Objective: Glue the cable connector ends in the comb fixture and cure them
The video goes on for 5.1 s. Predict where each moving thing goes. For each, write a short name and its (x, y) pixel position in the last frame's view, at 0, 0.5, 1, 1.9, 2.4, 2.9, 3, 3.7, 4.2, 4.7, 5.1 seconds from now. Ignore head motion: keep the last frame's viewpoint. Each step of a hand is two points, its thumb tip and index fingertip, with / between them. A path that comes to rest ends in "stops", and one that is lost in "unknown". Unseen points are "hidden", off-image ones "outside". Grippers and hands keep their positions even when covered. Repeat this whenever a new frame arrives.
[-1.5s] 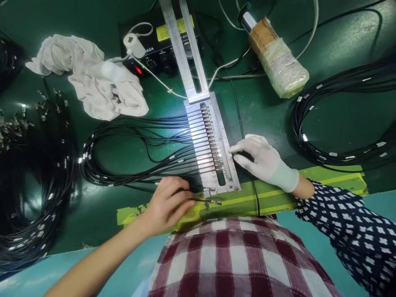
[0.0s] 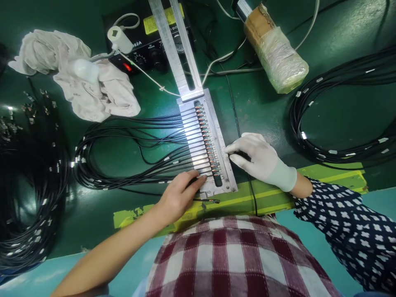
glue dispenser syringe: (244, 11) (244, 11) (244, 11) (244, 11) outside hidden hidden outside (257, 83) (222, 88) (218, 85)
plastic-wrapped cardboard sleeve: (276, 50) (276, 50) (276, 50) (276, 50) (266, 26) (268, 176) (257, 187) (245, 47) stops
black cable with connector: (202, 200) (198, 202) (200, 185) (202, 180) hidden hidden hidden hidden hidden hidden hidden
left hand: (194, 187)/(207, 177) (193, 204)/(197, 198) (191, 191)/(202, 184) (190, 192)/(203, 182) (194, 190)/(204, 182) (245, 230)/(238, 163) (235, 235)/(237, 181) (226, 78)/(219, 74) (184, 108)/(183, 111) stops
right hand: (231, 155)/(226, 153) (232, 154)/(226, 153) (232, 154)/(226, 153) (231, 155)/(226, 156) (254, 53)/outside (385, 211)/(294, 109) unknown

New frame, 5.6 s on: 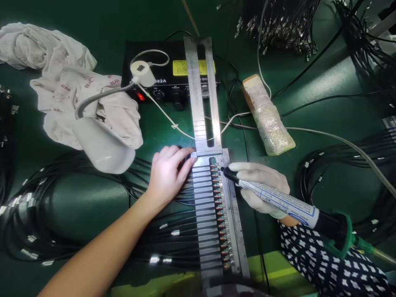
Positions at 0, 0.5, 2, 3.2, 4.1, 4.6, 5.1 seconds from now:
glue dispenser syringe: (285, 204) (284, 202) (282, 200) (290, 210) (293, 220) (290, 214) (293, 217)
right hand: (240, 188)/(235, 177) (240, 186)/(235, 175) (239, 185)/(235, 174) (242, 192)/(238, 184) (246, 201)/(242, 190) (244, 197)/(240, 187) (246, 200)/(241, 189)

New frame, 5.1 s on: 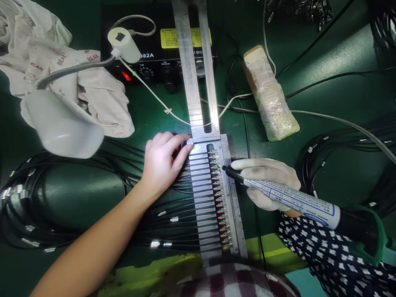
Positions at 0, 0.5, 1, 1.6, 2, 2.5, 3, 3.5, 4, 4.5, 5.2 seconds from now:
glue dispenser syringe: (300, 204) (297, 200) (307, 218) (301, 211) (302, 212) (301, 209) (300, 207) (312, 221) (303, 218) stops
right hand: (245, 187)/(241, 176) (243, 182)/(238, 174) (249, 194)/(244, 183) (246, 192)/(240, 181) (246, 192)/(242, 183) (247, 189)/(241, 182) (247, 189)/(241, 177) (252, 196)/(247, 184) (248, 197)/(243, 187) stops

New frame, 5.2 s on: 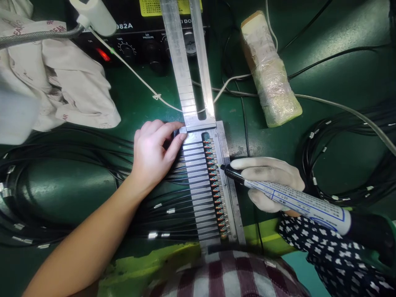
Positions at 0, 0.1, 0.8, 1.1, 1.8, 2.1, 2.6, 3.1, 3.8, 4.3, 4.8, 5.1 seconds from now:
glue dispenser syringe: (307, 205) (306, 204) (311, 221) (310, 216) (315, 219) (316, 219) (314, 216) (327, 237) (313, 228) (313, 229) (312, 233) (312, 236)
right hand: (246, 186)/(242, 178) (246, 184)/(241, 178) (248, 196)/(243, 187) (249, 193)/(243, 184) (250, 194)/(246, 187) (251, 193)/(247, 187) (251, 193)/(246, 185) (257, 200)/(250, 196) (251, 198)/(243, 194) (252, 198)/(244, 194) unknown

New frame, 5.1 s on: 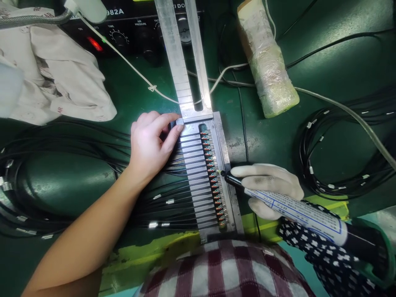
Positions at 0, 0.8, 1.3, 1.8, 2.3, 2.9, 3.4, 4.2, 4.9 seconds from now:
glue dispenser syringe: (306, 215) (309, 217) (307, 217) (308, 225) (311, 227) (312, 227) (309, 221) (311, 229) (313, 236)
right hand: (248, 191)/(241, 187) (251, 192)/(241, 188) (250, 191)/(243, 184) (248, 197)/(243, 195) (250, 197)/(245, 197) (251, 199)/(245, 197) (249, 198)/(244, 192) unknown

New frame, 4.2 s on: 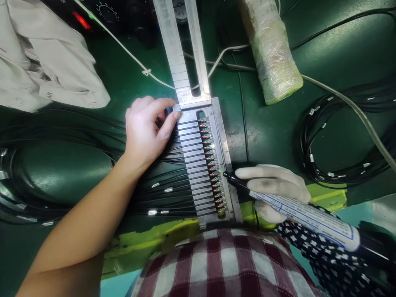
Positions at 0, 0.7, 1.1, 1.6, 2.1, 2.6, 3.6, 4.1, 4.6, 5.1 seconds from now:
glue dispenser syringe: (310, 210) (311, 217) (313, 218) (311, 214) (310, 219) (310, 224) (314, 224) (312, 222) (323, 238) (313, 232)

